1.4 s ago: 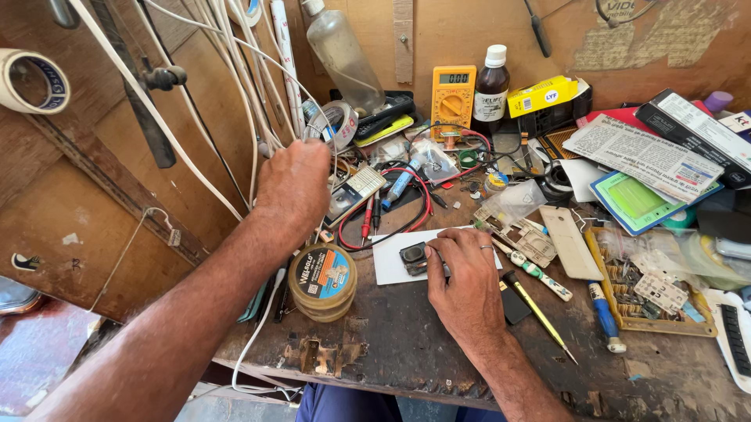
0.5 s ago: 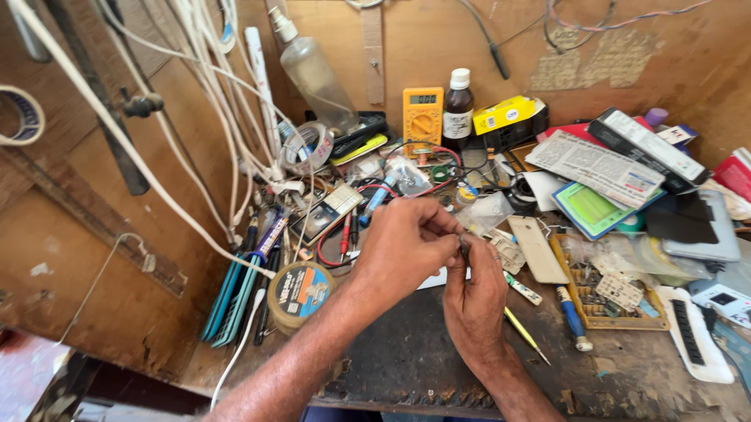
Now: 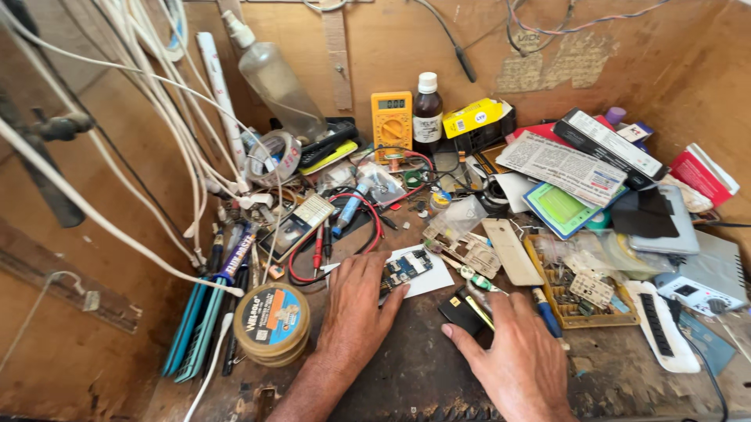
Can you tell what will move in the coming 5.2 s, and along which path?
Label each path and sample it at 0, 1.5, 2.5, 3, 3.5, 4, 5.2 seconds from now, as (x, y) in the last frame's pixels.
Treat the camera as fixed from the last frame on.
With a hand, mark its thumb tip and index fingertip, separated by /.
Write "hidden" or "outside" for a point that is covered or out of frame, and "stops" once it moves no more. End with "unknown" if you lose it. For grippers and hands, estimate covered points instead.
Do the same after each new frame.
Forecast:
blue phone circuit board: (402, 270) (399, 264) (400, 265) (399, 264) (384, 277) stops
black phone battery: (462, 314) (462, 314) (462, 314) (462, 314) (462, 314) (467, 301) (458, 273)
small clear plastic bag: (459, 218) (459, 218) (470, 210) (484, 200) (440, 252) (421, 275) (444, 300)
metal tweezers: hidden (502, 205) (493, 213) (488, 217) (502, 231) (487, 289) (501, 239)
thin yellow-green screwdriver: (480, 312) hidden hidden hidden hidden (521, 245) (521, 245)
left hand: (402, 289)/(386, 254) (393, 283)/(384, 255) (395, 283)/(385, 253) (395, 282)/(385, 254) (448, 289)/(416, 222) (419, 282)/(420, 277) (447, 298)/(446, 292)
right hand: (448, 329)/(491, 294) (477, 225)/(497, 224) (490, 222)/(478, 193) (483, 222)/(481, 210) (458, 255)/(456, 255) (457, 317)/(493, 303) (470, 266)/(476, 250)

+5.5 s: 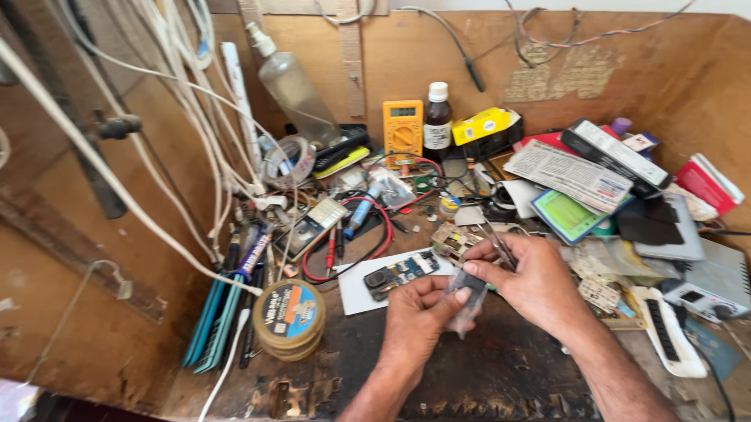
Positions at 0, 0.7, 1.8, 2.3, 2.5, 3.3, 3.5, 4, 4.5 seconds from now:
blue phone circuit board: (401, 273) (401, 273) (401, 273) (401, 273) (401, 273) (401, 273) (401, 273) (414, 264) (412, 264)
black phone battery: (472, 285) (471, 288) (522, 262) (513, 260) (513, 260) hidden hidden hidden hidden
small clear plastic bag: (466, 300) (469, 279) (517, 254) (513, 254) (513, 254) hidden hidden hidden hidden
metal tweezers: (500, 245) (516, 228) (541, 234) (538, 267) (535, 273) (574, 281) (517, 285) (496, 263) (474, 278)
beige phone inner frame: (459, 244) (459, 244) (459, 244) (478, 248) (474, 246) (520, 245) stops
green and white toothbrush: (495, 282) (495, 282) (495, 282) (495, 282) (495, 282) (495, 282) (491, 275) (492, 267) (501, 277)
left hand: (465, 291)/(468, 288) (468, 283)/(471, 274) (440, 240)/(439, 233) (452, 234)/(433, 225) (447, 222)/(428, 222) (491, 209)/(473, 203) (435, 211)/(431, 200) (413, 283)/(402, 251) (413, 279)/(397, 253)
right hand: (469, 269)/(471, 261) (484, 246)/(484, 255) (523, 246)/(529, 242) (511, 299)/(539, 271) (514, 291)/(534, 273) (545, 285)/(551, 279) (495, 293)/(505, 283) (495, 276)/(509, 275) (456, 276)/(467, 275)

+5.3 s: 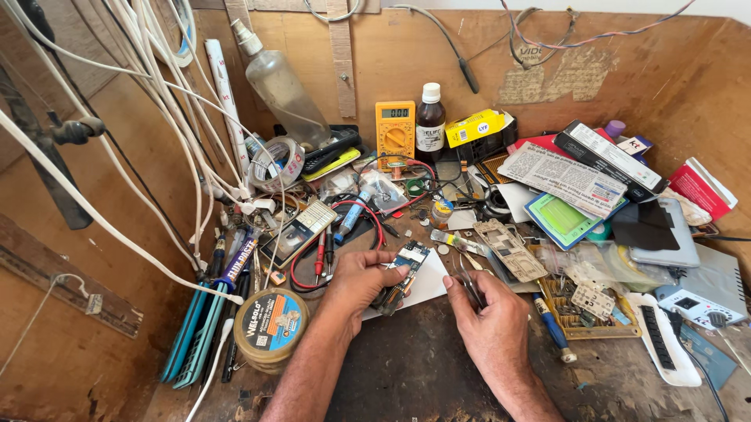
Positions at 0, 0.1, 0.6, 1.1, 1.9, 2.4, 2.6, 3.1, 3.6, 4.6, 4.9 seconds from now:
blue phone circuit board: (400, 277) (400, 277) (402, 275) (404, 280) (405, 289) (404, 288) (404, 289) (404, 291) (406, 291) stops
metal tweezers: (468, 284) (470, 284) (469, 270) (466, 269) (449, 276) stops
right hand: (450, 281)/(462, 284) (450, 280)/(464, 283) (459, 271)/(462, 274) (461, 274)/(459, 274) (434, 274)/(440, 271) (436, 278)/(442, 275) (436, 280)/(441, 278) (429, 281)/(434, 277) (426, 283)/(435, 278) (426, 274)/(429, 272) (428, 276)/(431, 273)

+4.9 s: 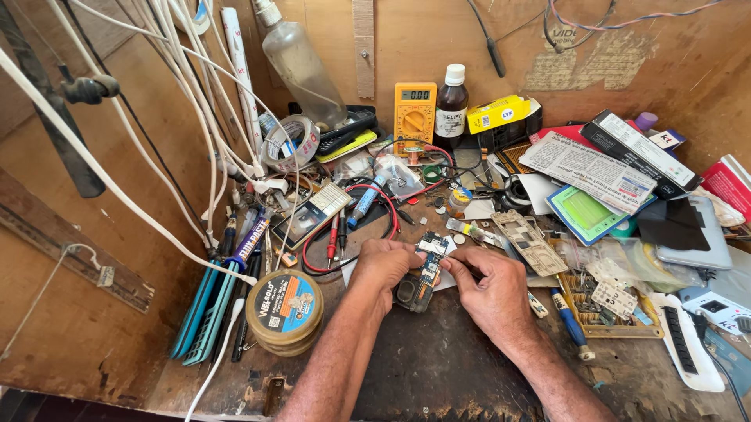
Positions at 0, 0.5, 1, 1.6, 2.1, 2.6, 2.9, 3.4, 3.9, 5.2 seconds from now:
blue phone circuit board: (424, 272) (423, 272) (423, 273) (422, 273) (424, 273) (425, 270) (424, 265) (423, 267) (424, 266) (442, 260)
metal tweezers: (467, 268) (467, 269) (468, 261) (472, 279) (493, 290) (477, 280) (478, 277) (475, 277) (480, 277) (495, 257)
left hand: (425, 255)/(425, 255) (424, 256)/(422, 255) (426, 259)/(420, 255) (424, 259)/(426, 256) (427, 260)/(428, 258) (426, 257)/(432, 249) (426, 255)/(431, 245) (424, 255)/(427, 246) (424, 252)/(424, 244) (414, 233)/(418, 239)
right hand: (446, 264)/(449, 261) (447, 268)/(452, 267) (455, 260)/(461, 256) (458, 275)/(475, 271) (548, 265)/(551, 262) (465, 282)/(476, 271) (469, 281)/(478, 272) (465, 281)/(475, 271) (468, 276)/(481, 262) (449, 262)/(441, 262)

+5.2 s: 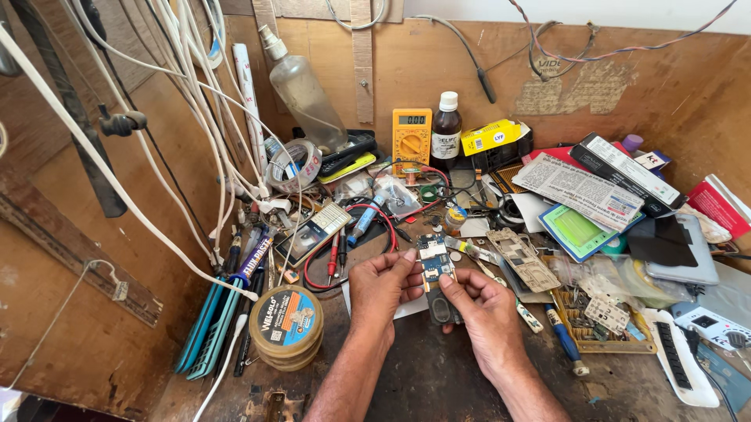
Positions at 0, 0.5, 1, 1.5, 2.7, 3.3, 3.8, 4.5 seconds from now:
left hand: (412, 253)/(416, 259) (397, 248)/(403, 255) (420, 269)/(405, 252) (420, 269)/(406, 245) (431, 256)/(429, 249) (419, 265)/(424, 254) (420, 267)/(423, 257) (421, 273)/(425, 253)
right hand: (445, 280)/(438, 281) (450, 279)/(442, 282) (447, 280)/(441, 273) (460, 280)/(453, 269) (454, 280)/(445, 265) (451, 283)/(445, 270) (446, 285)/(440, 277) (442, 292)/(438, 279)

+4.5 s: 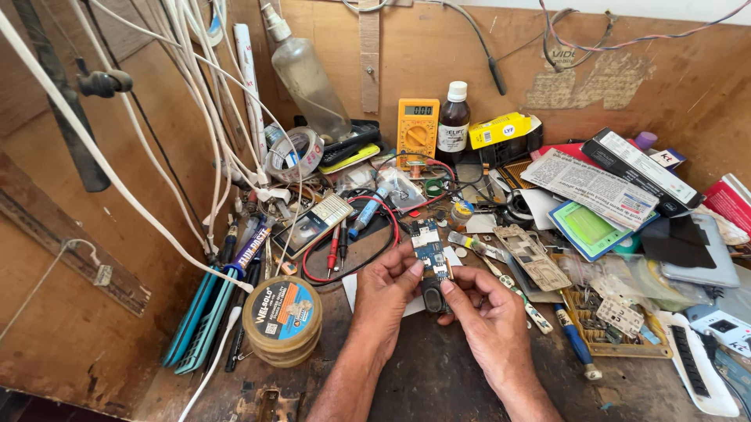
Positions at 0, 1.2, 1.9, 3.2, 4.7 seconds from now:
blue phone circuit board: (431, 265) (431, 268) (414, 287) (420, 264) (416, 275)
white paper sheet: (401, 292) (401, 292) (401, 292) (414, 270) (411, 271)
metal tweezers: (497, 273) (497, 273) (467, 291) (516, 321) (516, 321)
left hand: (424, 265)/(428, 245) (419, 265)/(423, 246) (417, 306)/(406, 268) (418, 271)/(424, 256) (405, 258)/(419, 243)
right hand: (445, 286)/(442, 273) (453, 284)/(444, 279) (484, 275)/(481, 276) (432, 288)/(436, 280) (432, 253)/(435, 236)

